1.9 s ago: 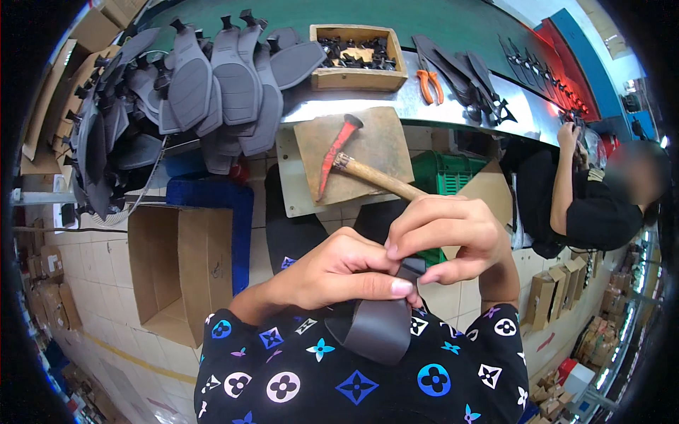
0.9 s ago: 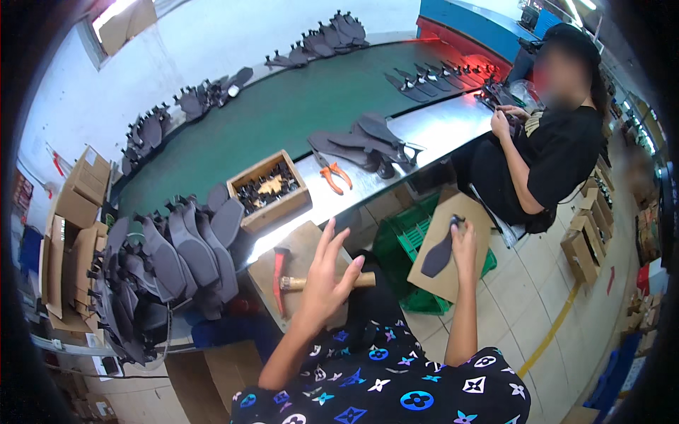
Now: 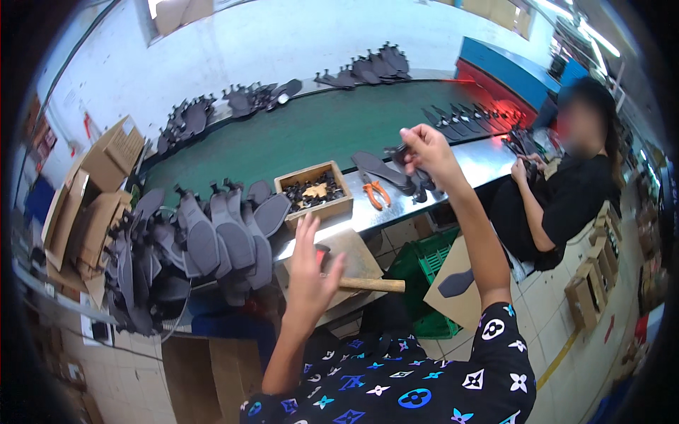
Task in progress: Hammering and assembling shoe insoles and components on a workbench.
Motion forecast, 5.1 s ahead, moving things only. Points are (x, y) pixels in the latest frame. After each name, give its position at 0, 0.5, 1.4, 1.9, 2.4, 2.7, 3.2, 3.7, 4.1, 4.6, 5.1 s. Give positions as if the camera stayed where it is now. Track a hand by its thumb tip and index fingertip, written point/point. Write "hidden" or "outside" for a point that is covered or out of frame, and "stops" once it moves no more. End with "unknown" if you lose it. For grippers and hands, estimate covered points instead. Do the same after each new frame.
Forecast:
red-headed hammer with wooden handle: (355, 283) (355, 283) (419, 273) (412, 213) (385, 224) (378, 216) (368, 218) (366, 230) (366, 229) (333, 225) (322, 241)
dark gray heeled shoe sole: (403, 155) (282, 286) (334, 287) (334, 287) (334, 287) (331, 286) (340, 297) (340, 297) (340, 297) (345, 299) (349, 300)
small black heel tip: hidden hidden (308, 188) (345, 233) (354, 257) (350, 243) (342, 246) (341, 258) (345, 265) (330, 247) hidden
left hand: (344, 252)/(319, 223) (260, 264)/(263, 255) (303, 190)/(303, 187) (333, 234)/(335, 230) (339, 263)/(337, 254) (327, 242)/(319, 230) (337, 252)/(329, 234) (331, 263)/(328, 237) (341, 268)/(322, 234) (331, 255)/(326, 244) (331, 257)/(321, 248)
right hand: (402, 138)/(404, 142) (358, 296)/(368, 256) (404, 286)/(404, 288) (377, 247)/(371, 234) (357, 264)/(363, 258) (357, 247)/(358, 245) (349, 249)/(343, 244) (348, 255)/(344, 256) (349, 264)/(350, 263) (338, 243)/(340, 237) (339, 251)/(333, 238)

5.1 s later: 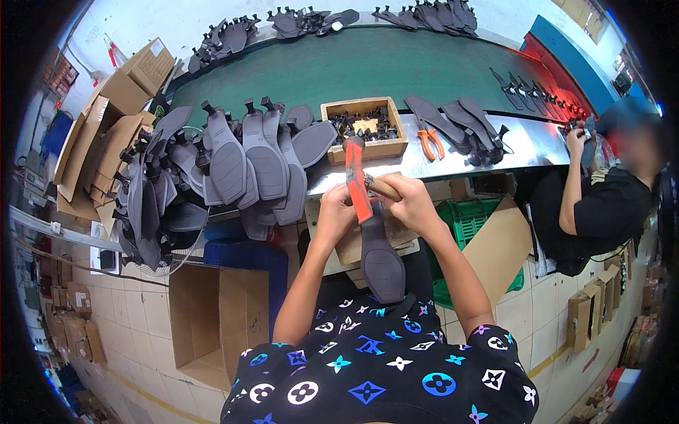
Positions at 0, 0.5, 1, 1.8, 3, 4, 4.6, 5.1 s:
red-headed hammer with wooden handle: (368, 183) (371, 179) (371, 186) (415, 199) (378, 215) stops
orange-handled pliers: (429, 139) (429, 139) (429, 139) (429, 139) (429, 139) (453, 190) (413, 287) (396, 295)
dark gray heeled shoe sole: (380, 252) (380, 253) (380, 253) (381, 251) (381, 347) (327, 333) (334, 346) (341, 345)
small black heel tip: hidden hidden hidden (371, 194) (405, 289) (339, 293) (357, 323) (364, 325)
left hand: (371, 201)/(362, 189) (369, 200)/(367, 187) (370, 199)/(367, 186) (375, 212)/(349, 161) (399, 313)/(399, 316) (327, 313)/(330, 332) (339, 338)/(342, 356) (348, 333)/(343, 360)
right hand: (382, 197)/(379, 181) (385, 196)/(380, 183) (388, 199)/(386, 186) (417, 228)/(418, 204) (394, 229)/(394, 213) (451, 218)/(437, 221) (439, 299)/(413, 283) (426, 312)/(407, 290)

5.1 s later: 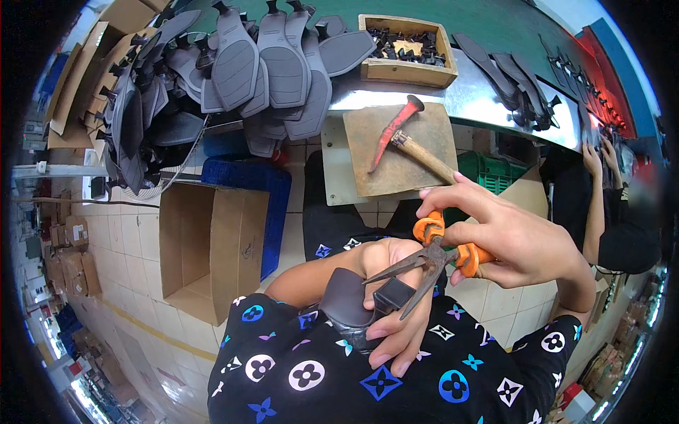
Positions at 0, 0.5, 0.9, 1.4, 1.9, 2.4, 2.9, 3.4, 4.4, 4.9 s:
orange-handled pliers: (437, 257) (448, 258) (453, 266) (472, 267) (485, 244) (491, 218) (510, 219) (503, 237) (496, 246) (495, 105)
dark gray heeled shoe sole: (350, 303) (350, 298) (350, 309) (365, 315) (393, 301) (431, 280) (422, 289) (426, 301) (421, 303) (408, 311)
small black heel tip: (396, 294) (397, 285) (403, 294) (421, 281) (434, 236) (446, 201) (439, 212) (448, 223) (440, 225) (424, 236)
left hand: (371, 301)/(359, 335) (363, 294)/(363, 329) (362, 320)/(365, 356) (394, 324)/(406, 341) (438, 270)/(443, 283) (448, 225)/(433, 237) (447, 242)/(442, 262) (456, 251)/(452, 272) (451, 249)/(441, 271) (434, 263)/(426, 282)
right hand: (458, 280)/(444, 249) (464, 295)/(469, 251) (466, 310)/(461, 231) (476, 304)/(457, 249) (494, 285)/(486, 237) (495, 248)/(502, 220) (508, 271)/(500, 187) (503, 286)/(495, 205) (493, 288)/(492, 236) (492, 119)/(494, 106)

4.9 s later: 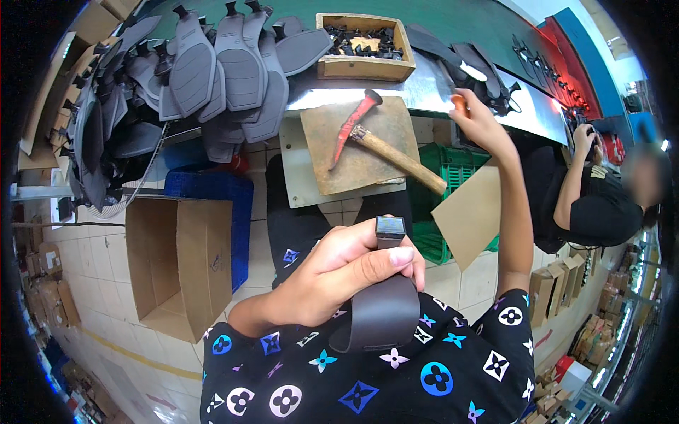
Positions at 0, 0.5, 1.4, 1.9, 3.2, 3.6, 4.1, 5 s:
red-headed hammer with wooden handle: (380, 146) (380, 146) (432, 135) (534, 164) (371, 166) stops
orange-handled pliers: (454, 95) (435, 80) stops
dark gray heeled shoe sole: (384, 305) (348, 247) (375, 183) (381, 187) (447, 257) (440, 262) (147, 57) (153, 49)
small black heel tip: (390, 226) (324, 163) (362, 118) (362, 118) (432, 230) (435, 226) hidden hidden
left hand: (404, 252)/(398, 274) (345, 182)/(356, 168) (366, 147)/(351, 105) (368, 139)/(356, 106) (432, 257)/(431, 274) (426, 256)/(438, 252) (137, 73)/(131, 76) (170, 82)/(151, 79)
right hand: (451, 109)/(453, 96) (390, 168)/(407, 141) (441, 209)/(443, 200) (465, 217)/(463, 217) (483, 212)/(417, 240) (481, 206)/(422, 230) (491, 124)/(483, 119) (474, 65)/(474, 64)

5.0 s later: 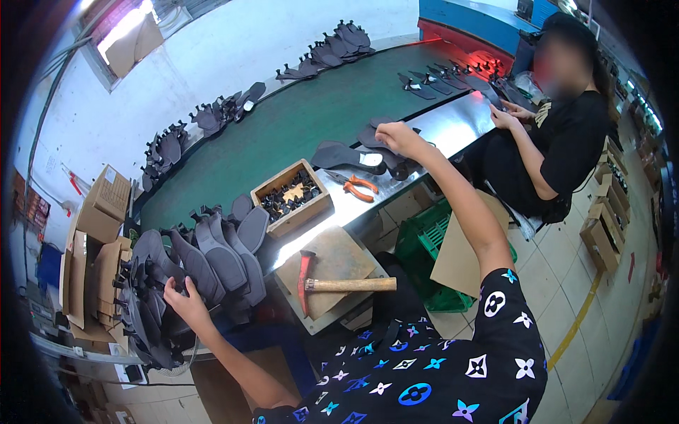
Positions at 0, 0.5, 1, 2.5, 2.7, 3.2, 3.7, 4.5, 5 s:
red-headed hammer with wooden handle: (334, 285) (334, 285) (331, 285) (378, 208) (355, 210) (348, 211) (304, 235) (330, 235) (332, 268)
dark gray heeled shoe sole: (382, 136) (335, 135) (273, 292) (318, 292) (318, 292) (318, 292) (335, 305) stops
small black heel tip: hidden hidden hidden (299, 211) (306, 247) (316, 241) (315, 258) stops
left hand: (185, 279)/(172, 279) (192, 274)/(169, 273) (277, 268)/(243, 246) (289, 213)/(294, 210) (290, 249)/(299, 243) (300, 251)/(283, 242) (317, 262)/(309, 253) (320, 262)/(315, 250) (326, 272)/(285, 239)
right hand: (375, 146)/(376, 144) (367, 122)/(369, 135) (349, 285)/(354, 260) (349, 232)/(346, 222) (322, 249)/(317, 232) (321, 249)/(321, 241) (317, 253)/(313, 243) (340, 267)/(337, 249) (346, 287)/(335, 265)

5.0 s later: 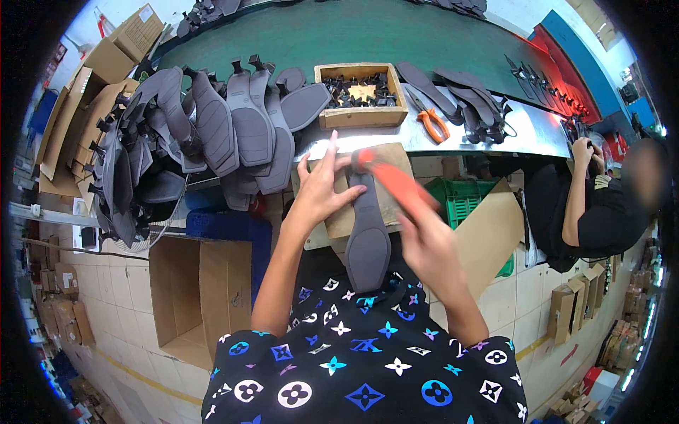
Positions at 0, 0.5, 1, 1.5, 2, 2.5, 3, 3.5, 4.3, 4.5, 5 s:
red-headed hammer with wooden handle: (403, 193) (424, 184) (375, 206) (375, 206) (375, 206) (375, 206) (375, 206) (375, 206) (453, 249) (482, 255) (480, 204)
dark gray heeled shoe sole: (367, 233) (371, 237) (376, 327) (374, 358) (386, 328) (452, 250) (497, 225) stops
dark gray heeled shoe sole: (467, 85) (467, 85) (467, 85) (467, 85) (467, 85) (467, 85) (467, 85) (504, 52) (382, 212) (382, 186) (382, 186)
small black heel tip: (364, 171) (362, 175) (414, 276) (454, 334) (414, 294) (439, 218) hidden hidden (516, 218) stops
left hand: (362, 191)/(335, 133) (361, 192)/(362, 174) (397, 294)/(404, 300) (400, 345)/(410, 339) (400, 297)/(402, 287) (452, 221)/(458, 204) (449, 198)/(444, 169) (387, 165)/(383, 128) (359, 164)/(334, 128) (371, 127)/(371, 106) (347, 82)/(343, 82)
right hand: (402, 222)/(403, 190) (419, 216)/(421, 189) (412, 272)/(396, 245) (431, 333)/(420, 307) (408, 290)/(388, 271) (449, 264)/(438, 220) (507, 202)/(510, 203) (505, 65)/(512, 59) (445, 262)/(450, 265) (456, 259)/(458, 264) (450, 202)/(448, 205)

